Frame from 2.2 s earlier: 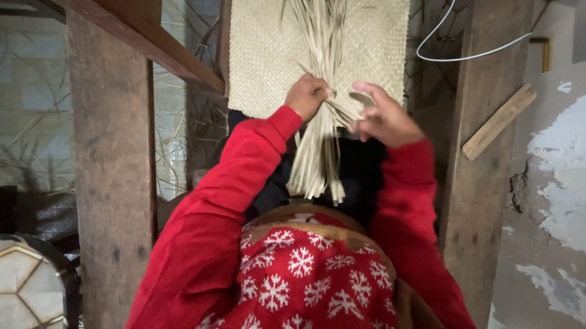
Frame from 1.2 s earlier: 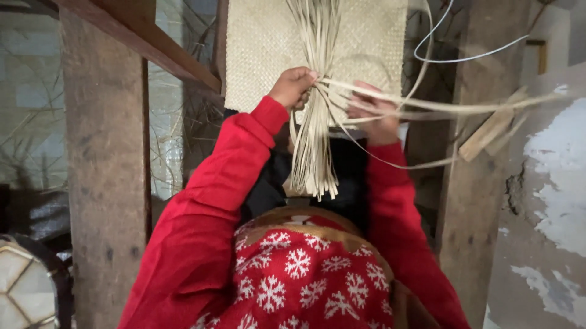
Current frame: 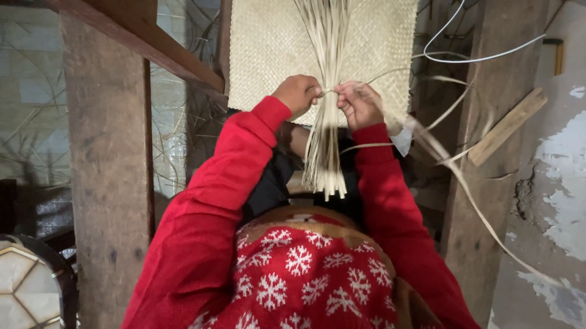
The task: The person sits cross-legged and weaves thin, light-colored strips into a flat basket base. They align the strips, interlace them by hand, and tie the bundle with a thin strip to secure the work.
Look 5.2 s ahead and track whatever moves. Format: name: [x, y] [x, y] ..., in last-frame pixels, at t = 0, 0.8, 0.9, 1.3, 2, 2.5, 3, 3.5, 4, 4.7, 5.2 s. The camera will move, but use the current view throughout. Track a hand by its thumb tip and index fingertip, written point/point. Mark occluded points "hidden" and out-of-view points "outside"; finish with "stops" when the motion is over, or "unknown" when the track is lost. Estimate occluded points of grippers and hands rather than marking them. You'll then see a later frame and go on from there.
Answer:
bundle of pale weaving strips: [328, 93] [335, 93] [329, 92] [319, 92] [319, 83] [322, 87] [329, 86] [352, 84] [327, 83] [325, 97] [313, 101]
thin pale tying strip: [371, 82] [380, 88] [367, 82] [366, 42] [352, 96] [345, 101] [291, 63] [282, 45] hidden hidden hidden
left hand: [321, 89]/[319, 96] [332, 90]/[323, 94] [333, 88]/[320, 98] [322, 84]/[306, 93] [310, 69]/[309, 73] [325, 104]/[334, 83] [305, 69]/[294, 64] [229, 18]/[229, 20] [345, 55]/[327, 60] unknown
right hand: [348, 87]/[345, 85] [372, 80]/[361, 82] [357, 81]/[346, 86] outside [323, 85]/[319, 83] [311, 91]/[312, 79] [326, 80]/[320, 86] [351, 73]/[347, 82] [321, 85]/[323, 90] [315, 99]/[325, 92] [301, 110]/[309, 103]

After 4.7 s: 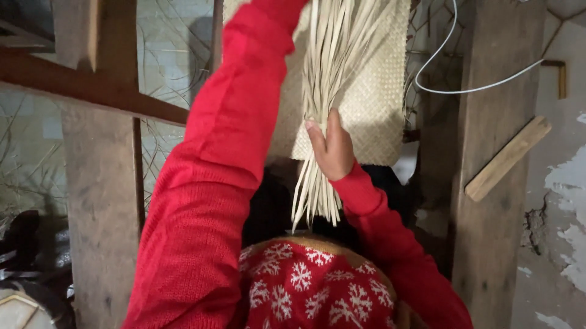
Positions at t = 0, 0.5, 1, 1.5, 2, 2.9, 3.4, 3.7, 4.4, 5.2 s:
bundle of pale weaving strips: [319, 123] [308, 127] [302, 113] [301, 99] [303, 98] [303, 100] [307, 104] [307, 102] [301, 98] [302, 102]
right hand: [309, 126]/[319, 119] [297, 137]/[306, 128] [290, 154]/[310, 114] [337, 116]/[320, 122] [356, 132]/[348, 130] [351, 133]/[352, 138] [309, 156]/[310, 154] [319, 147]/[317, 154] [433, 137]/[427, 132] [317, 170]/[314, 178]

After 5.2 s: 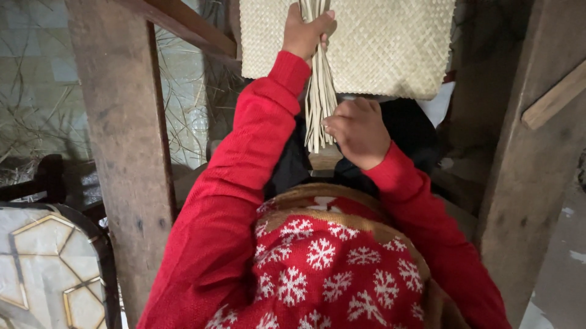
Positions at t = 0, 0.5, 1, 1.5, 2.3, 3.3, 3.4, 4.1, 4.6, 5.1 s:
bundle of pale weaving strips: [318, 44] [319, 43] [318, 43] [325, 36] [342, 15] [333, 44] [333, 43] [324, 56] [321, 35] [332, 44]
left hand: [331, 13]/[307, 5] [335, 13]/[324, 14] [337, 12]/[323, 15] [333, 11]/outside outside [347, 47]/[347, 37] [348, 48]/[346, 35] [341, 42]/[328, 49] outside [328, 61]/[339, 74]
right hand: [333, 124]/[328, 132] [334, 112]/[354, 122] [338, 111]/[352, 95] [336, 117]/[311, 107] [331, 137]/[344, 103] [377, 92]/[366, 85] [364, 87]/[359, 79] [308, 130]/[305, 122] [314, 129]/[313, 114] [336, 96]/[324, 88]

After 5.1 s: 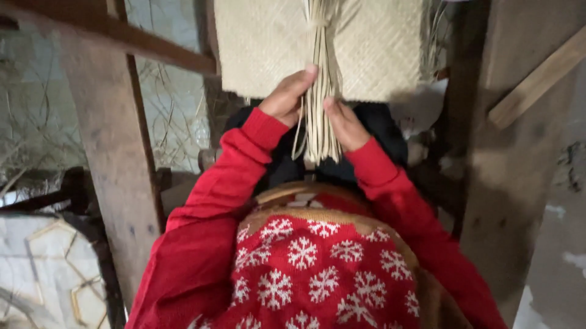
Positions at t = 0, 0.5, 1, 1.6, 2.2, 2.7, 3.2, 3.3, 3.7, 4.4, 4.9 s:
bundle of pale weaving strips: [320, 50] [321, 58] [323, 59] [321, 67] [320, 70] [318, 65] [317, 67] [318, 68] [319, 59] [310, 55] [309, 55]
left hand: [315, 68]/[330, 79] [330, 76]/[338, 75] [333, 78]/[341, 78] [335, 119]/[335, 93] [332, 116]/[336, 98] [330, 117]/[332, 95] [332, 104]/[327, 88] [330, 101]/[325, 88] [314, 90]/[312, 88] [331, 100]/[322, 83] [324, 99]/[318, 91]
right hand: [327, 101]/[318, 93] [360, 131]/[360, 128] [341, 135]/[341, 137] [360, 114]/[356, 119] [337, 144]/[342, 146] [359, 95]/[358, 103] [341, 118]/[345, 119] [338, 120]/[345, 122] [336, 156]/[342, 141] [347, 144]/[353, 120] [336, 122]/[342, 93]

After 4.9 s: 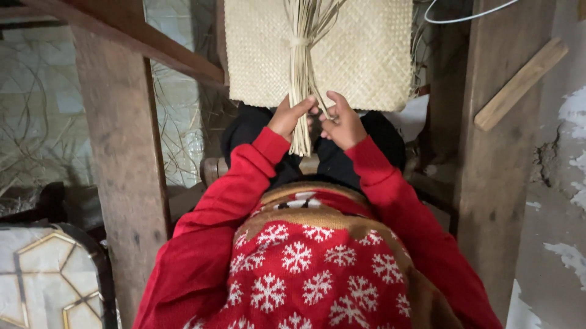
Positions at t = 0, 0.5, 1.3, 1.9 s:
bundle of pale weaving strips: [301, 59] [306, 67] [307, 75] [309, 78]
left hand: [316, 100]/[309, 94] [319, 115]/[316, 107] [312, 126]/[316, 120] [317, 123]/[320, 118]
right hand: [326, 122]/[331, 96] [326, 101]/[327, 101] [318, 114]/[319, 128] [323, 98]/[322, 99]

